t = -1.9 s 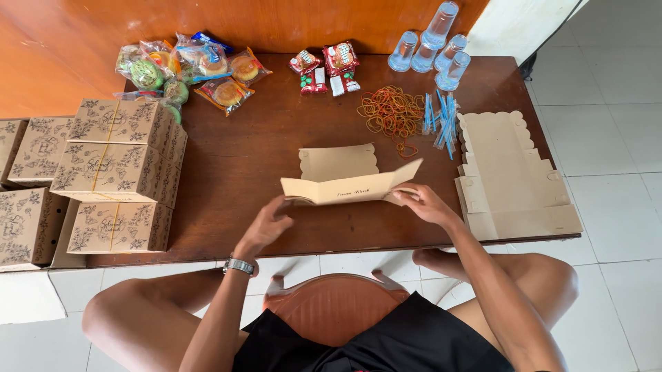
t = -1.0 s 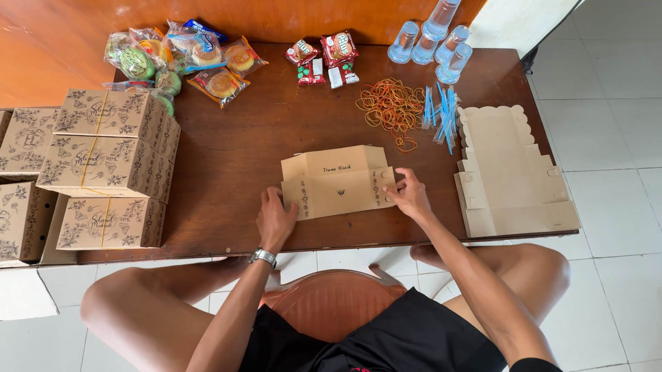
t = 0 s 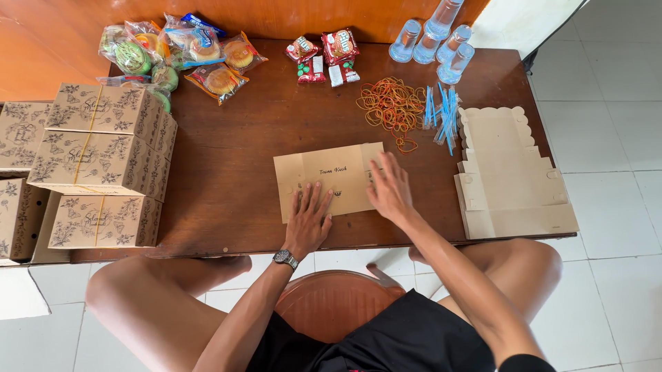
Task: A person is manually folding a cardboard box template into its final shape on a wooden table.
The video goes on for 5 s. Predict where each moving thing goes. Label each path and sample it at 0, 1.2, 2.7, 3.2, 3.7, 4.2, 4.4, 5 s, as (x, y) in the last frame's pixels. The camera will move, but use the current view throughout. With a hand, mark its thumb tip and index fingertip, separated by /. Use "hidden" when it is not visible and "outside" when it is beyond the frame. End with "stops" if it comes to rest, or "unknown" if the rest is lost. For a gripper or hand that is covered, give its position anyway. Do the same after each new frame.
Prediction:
left hand: (330, 215)/(333, 191) (330, 216)/(332, 191) (328, 215)/(330, 191) (340, 211)/(330, 190) (312, 219)/(313, 198) stops
right hand: (372, 183)/(371, 163) (334, 173)/(340, 153) (330, 173)/(340, 151) (329, 173)/(341, 150) (329, 173)/(341, 151) (312, 187)/(309, 177) (317, 188)/(314, 178) (366, 178)/(362, 168)

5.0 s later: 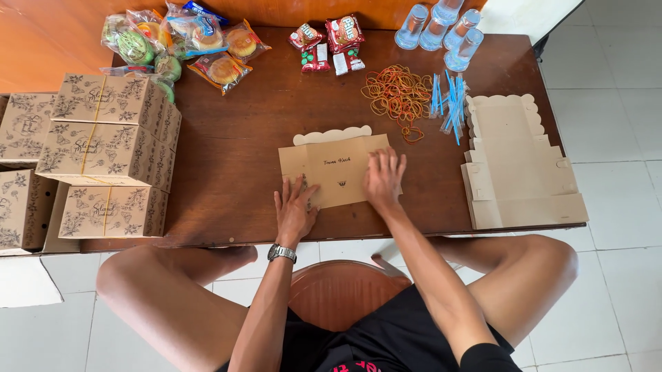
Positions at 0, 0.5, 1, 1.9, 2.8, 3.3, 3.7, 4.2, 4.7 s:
brown cardboard box template: (339, 170) (339, 171) (340, 172) (335, 143) (333, 167) (320, 163) (319, 166) (327, 163) (312, 165)
left hand: (316, 210)/(318, 188) (318, 210)/(318, 187) (318, 212)/(319, 189) (307, 194)/(298, 179) (352, 228)/(348, 204) (334, 225)/(326, 207) (345, 226)/(344, 212) (356, 233)/(336, 214) (302, 236)/(308, 218)
right hand: (372, 168)/(368, 157) (375, 164)/(373, 158) (354, 168)/(349, 140) (365, 143)/(365, 141) (350, 223)/(359, 216) (369, 211)/(376, 202) (373, 211)/(384, 195) (359, 221)/(361, 217) (347, 221)/(347, 208)

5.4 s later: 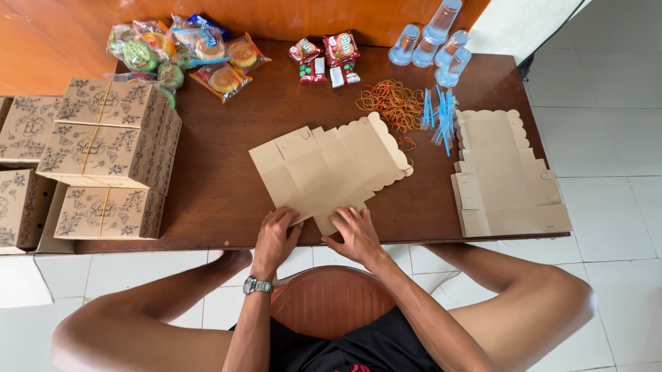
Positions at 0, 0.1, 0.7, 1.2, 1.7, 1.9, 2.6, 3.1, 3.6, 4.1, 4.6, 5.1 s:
orange rubber band: (409, 163) (409, 163) (409, 163) (409, 163) (410, 196) (419, 194) (429, 150) (407, 144) hidden hidden hidden hidden
left hand: (301, 227)/(300, 215) (296, 219)/(293, 208) (294, 215)/(295, 214) (298, 212)/(290, 208) (297, 212)/(290, 209) (298, 213)/(290, 210) (292, 213)/(289, 210) (282, 212)/(285, 207) (276, 210)/(280, 203) (273, 214)/(280, 204) (284, 208)/(280, 203) (289, 208)/(280, 204)
right hand: (323, 239)/(331, 221) (321, 239)/(330, 221) (314, 238)/(324, 222) (362, 199)/(362, 190) (416, 207)/(414, 205) (417, 204)/(420, 198) (436, 152)/(435, 149) (400, 206)/(400, 192) (404, 204)/(402, 201) (400, 195)/(405, 189) (399, 197)/(403, 196) (401, 196)/(402, 196)

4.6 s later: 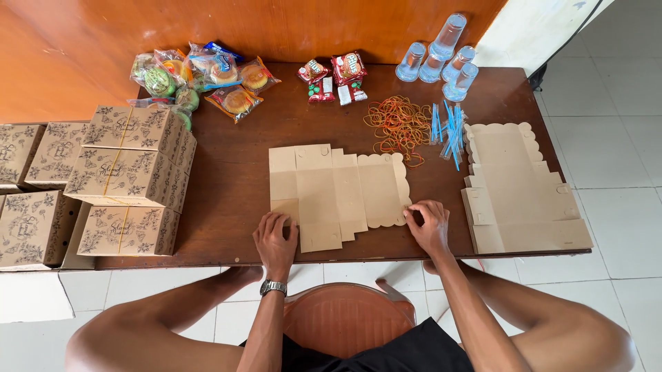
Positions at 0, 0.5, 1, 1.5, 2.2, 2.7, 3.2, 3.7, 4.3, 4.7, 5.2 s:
left hand: (292, 223)/(288, 219) (296, 224)/(288, 219) (295, 223)/(288, 219) (284, 226)/(288, 220) (276, 231)/(285, 220) (280, 229)/(286, 220) (279, 233)/(284, 221) (301, 246)/(291, 223) (297, 227)/(295, 226) (306, 226)/(305, 213) (327, 220)/(305, 213)

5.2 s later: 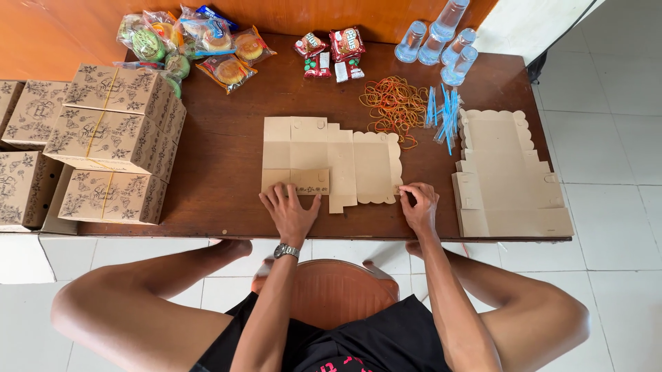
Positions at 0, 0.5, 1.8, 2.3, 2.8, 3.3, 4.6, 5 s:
left hand: (317, 197)/(295, 189) (323, 195)/(293, 187) (300, 193)/(293, 187) (287, 199)/(291, 188) (284, 198)/(289, 191) (298, 194)/(289, 188) (317, 204)/(321, 195) (324, 209)/(320, 200)

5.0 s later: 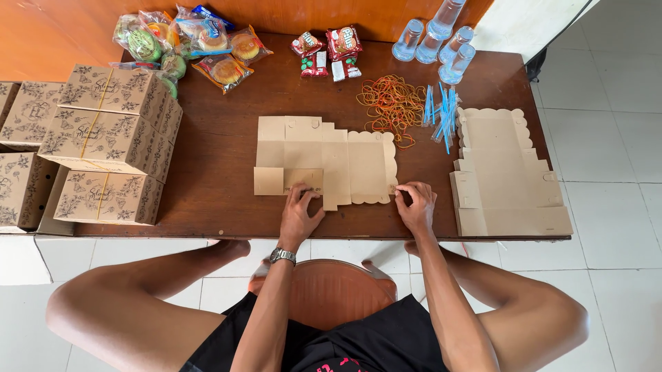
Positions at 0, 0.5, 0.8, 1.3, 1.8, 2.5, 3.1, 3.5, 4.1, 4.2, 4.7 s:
left hand: (321, 209)/(316, 200) (326, 192)/(319, 197) (327, 193)/(326, 191) (347, 194)/(327, 186) (334, 195)/(325, 188) (321, 196)/(324, 190) (340, 195)/(325, 188) (343, 194)/(336, 193) (351, 204)/(341, 192) (353, 199)/(341, 192) (352, 194)/(339, 190)
right hand: (398, 192)/(397, 189) (398, 191)/(397, 189) (398, 191)/(397, 189) (397, 191)/(397, 189) (397, 190)/(396, 188) (397, 191)/(396, 188) (397, 191)/(396, 189) (396, 193)/(396, 189) (386, 202)/(393, 190) (385, 200)/(393, 190) (380, 191)/(394, 189)

